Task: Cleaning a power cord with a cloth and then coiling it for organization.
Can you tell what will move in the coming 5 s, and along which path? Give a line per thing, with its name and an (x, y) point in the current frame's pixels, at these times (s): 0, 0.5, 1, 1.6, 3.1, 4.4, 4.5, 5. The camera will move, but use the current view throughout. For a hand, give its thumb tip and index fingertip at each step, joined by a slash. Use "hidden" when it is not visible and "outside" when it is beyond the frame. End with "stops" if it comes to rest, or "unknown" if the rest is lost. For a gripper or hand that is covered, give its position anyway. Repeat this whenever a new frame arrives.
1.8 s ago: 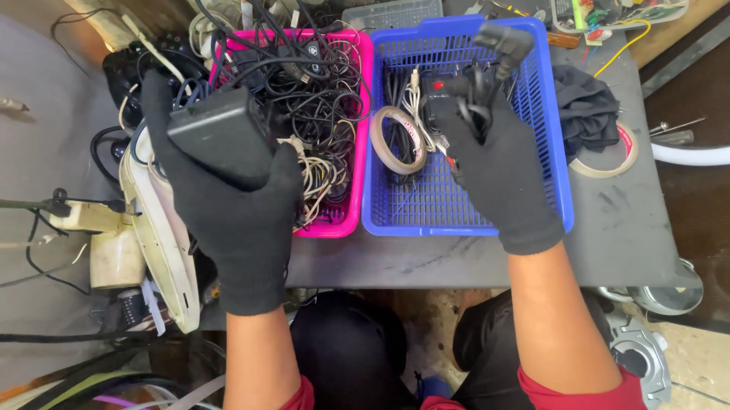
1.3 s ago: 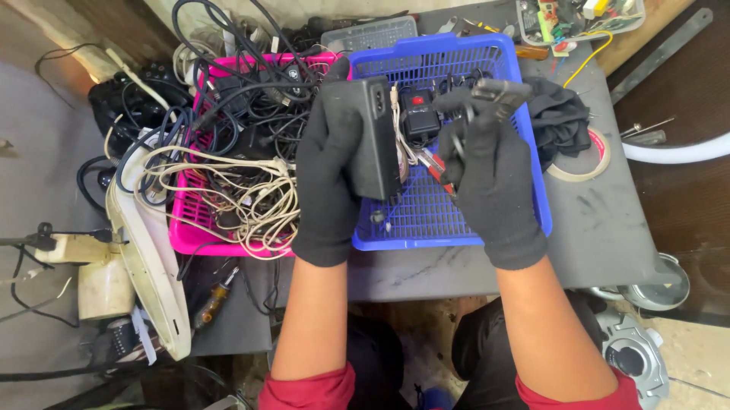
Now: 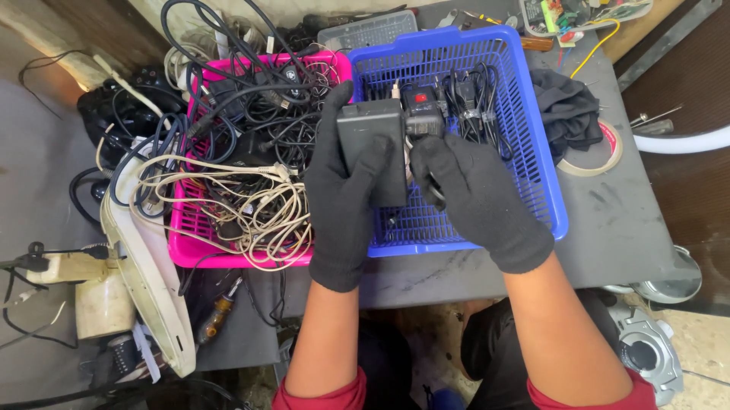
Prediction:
black power adapter brick: (374, 154) (374, 157) (367, 156) (352, 151) (374, 159) (359, 189) (357, 189) (355, 183)
coiled black power cord: (429, 169) (430, 170) (428, 177) (416, 171) (425, 150) (413, 176) (425, 186) (434, 162)
left hand: (379, 139)/(347, 86) (380, 140)/(358, 100) (366, 136)/(341, 96) (337, 130)/(305, 97) (377, 140)/(350, 111) (338, 139)/(331, 115) (330, 141)/(323, 115) (325, 137)/(317, 120)
right hand: (427, 142)/(426, 189) (457, 130)/(440, 171) (438, 125)/(419, 98) (418, 194)/(423, 184) (423, 165)/(420, 104) (418, 203)/(405, 159) (421, 219)/(399, 165) (434, 171)/(439, 195)

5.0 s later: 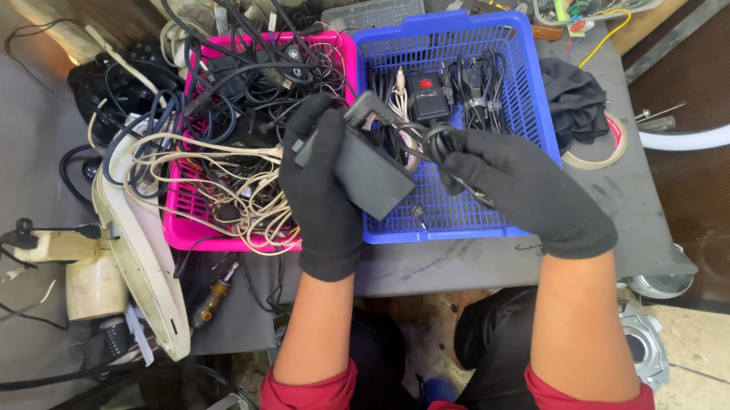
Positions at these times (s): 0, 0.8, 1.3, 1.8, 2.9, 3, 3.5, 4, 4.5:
black power adapter brick: (363, 169) (374, 164) (372, 172) (368, 171) (367, 179) (368, 176) (360, 173) (361, 174) (383, 190)
coiled black power cord: (445, 150) (438, 157) (456, 151) (444, 162) (430, 168) (446, 154) (438, 154) (502, 126) (397, 122)
left hand: (334, 119)/(326, 102) (382, 130)/(353, 110) (351, 121)/(342, 100) (345, 126)/(344, 97) (339, 152)/(349, 114) (341, 150)/(349, 109) (334, 144)/(337, 99) (332, 130)/(330, 95) (356, 128)/(369, 99)
right hand: (445, 159)/(448, 185) (434, 157)/(444, 181) (455, 160)/(461, 186) (446, 171)/(435, 182) (441, 179)/(432, 187) (449, 167)/(438, 174) (438, 161)/(448, 189) (501, 106)/(479, 129) (404, 149)/(412, 91)

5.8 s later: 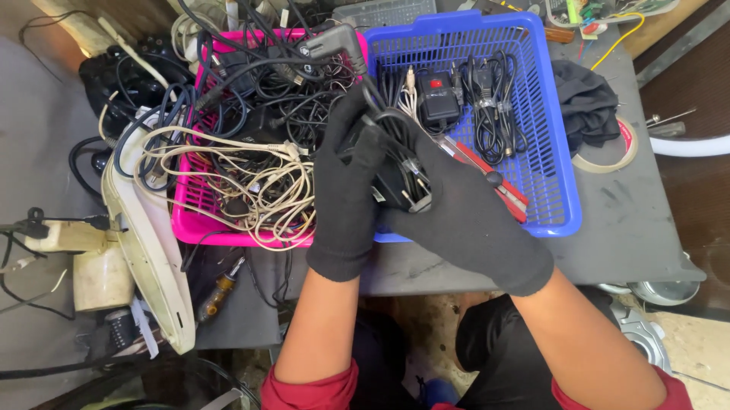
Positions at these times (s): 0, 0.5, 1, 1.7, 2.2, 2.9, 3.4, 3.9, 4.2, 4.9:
black power adapter brick: (386, 177) (372, 168) (380, 169) (407, 193) (400, 196) (392, 174) (388, 168) (392, 171) (389, 169) (376, 164)
coiled black power cord: (394, 142) (439, 141) (446, 147) (447, 117) (428, 139) (438, 156) (435, 159) (439, 156) (435, 143) (437, 141)
left hand: (380, 132)/(362, 86) (367, 159)/(313, 69) (372, 138)/(356, 95) (412, 144)/(425, 108) (403, 139)/(397, 111) (441, 159)/(426, 121) (431, 148)/(421, 134) (432, 138)/(418, 129) (422, 137)/(408, 121) (411, 132)/(397, 117)
right hand: (379, 215)/(388, 111) (451, 200)/(424, 159) (463, 176)/(481, 196) (450, 138)/(456, 164) (440, 145)/(425, 158) (449, 154)/(470, 190) (442, 166)/(450, 188) (449, 153)/(431, 163) (448, 156)/(419, 133) (449, 153)/(427, 121)

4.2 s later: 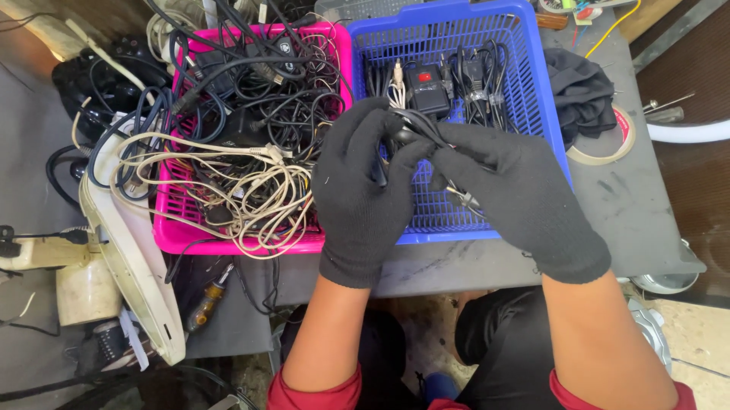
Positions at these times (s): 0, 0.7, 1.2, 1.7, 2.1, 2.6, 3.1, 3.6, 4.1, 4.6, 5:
black power adapter brick: (379, 171) (365, 165) (379, 198) (382, 196) (385, 197) (391, 199) (393, 199) (392, 204) (394, 213) (393, 214) (389, 221)
coiled black power cord: (427, 142) (429, 140) (449, 147) (495, 113) (472, 114) (428, 137) (443, 135) (430, 165) (425, 159) (415, 173) (403, 199)
left hand: (413, 136)/(397, 120) (402, 131)/(386, 115) (345, 121)/(350, 122) (352, 122)/(363, 122) (366, 127)/(368, 111) (382, 128)/(370, 87) (394, 137)/(390, 117) (394, 145)/(398, 148) (397, 159)/(371, 113) (374, 157)/(385, 96) (360, 162)/(389, 121)
right hand: (441, 155)/(411, 131) (442, 152)/(419, 118) (466, 148)/(443, 172) (519, 106)/(453, 93) (474, 115)/(450, 143) (427, 155)/(427, 186) (445, 156)/(450, 188) (440, 168)/(444, 202) (438, 152)/(412, 186) (433, 174)/(417, 211) (408, 184)/(415, 209)

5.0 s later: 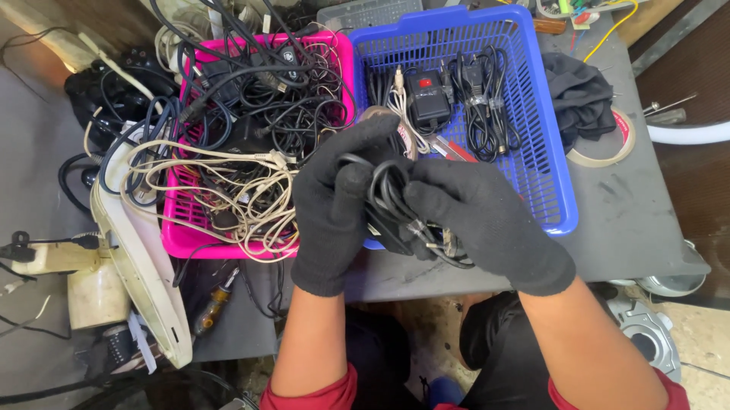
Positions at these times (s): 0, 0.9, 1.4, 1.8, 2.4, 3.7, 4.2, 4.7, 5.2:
black power adapter brick: (386, 224) (393, 221) (394, 219) (393, 215) (394, 217) (393, 213) (396, 212) (390, 206) (386, 194)
coiled black power cord: (399, 203) (419, 187) (421, 181) (413, 181) (414, 183) (398, 173) (408, 170) (390, 158) (379, 155)
left hand: (356, 167)/(385, 128) (394, 162)/(400, 129) (394, 156)/(404, 141) (384, 157)/(393, 151) (389, 152)/(395, 154) (369, 137)/(378, 170) (394, 151)/(387, 138) (348, 135)/(366, 115) (320, 137)/(345, 112)
right hand: (405, 188)/(413, 212) (425, 184)/(406, 187) (413, 212)/(418, 193) (424, 185)/(433, 212) (414, 202)/(439, 207) (424, 169)/(409, 155) (425, 151)/(410, 161) (402, 165)/(388, 149) (402, 165)/(375, 127)

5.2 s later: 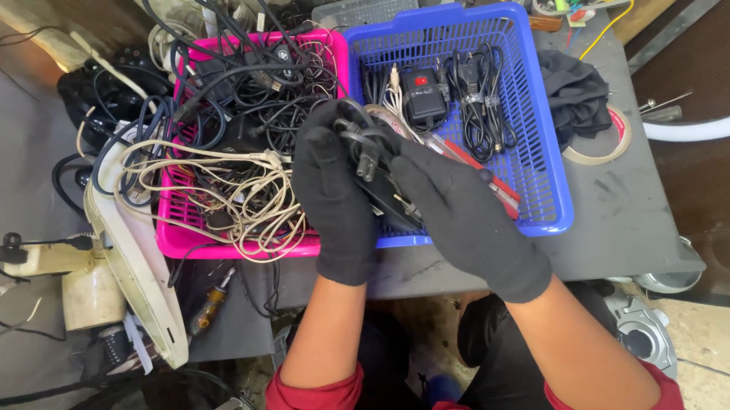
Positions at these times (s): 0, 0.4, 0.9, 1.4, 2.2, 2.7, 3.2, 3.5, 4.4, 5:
black power adapter brick: (382, 194) (378, 177) (371, 185) (378, 198) (370, 185) (369, 195) (369, 200) (377, 194) (450, 93) (486, 83)
coiled black power cord: (374, 154) (403, 129) (361, 141) (359, 157) (378, 143) (367, 161) (375, 168) (389, 166) (478, 107) (501, 110)
left hand: (315, 136)/(340, 111) (301, 131)/(337, 107) (287, 135)/(326, 110) (292, 133)/(339, 118) (285, 128)/(335, 123) (301, 129)/(343, 132) (297, 126)/(353, 129) (292, 123)/(370, 125) (340, 130)/(382, 97) (480, 179)/(435, 94)
right hand: (397, 164)/(370, 125) (412, 161)/(416, 143) (395, 176)/(381, 122) (393, 186)/(373, 123) (404, 157)/(409, 179) (386, 170)/(375, 145) (388, 174)/(371, 173) (393, 176)/(386, 180) (476, 92)/(468, 108) (509, 108)/(502, 90)

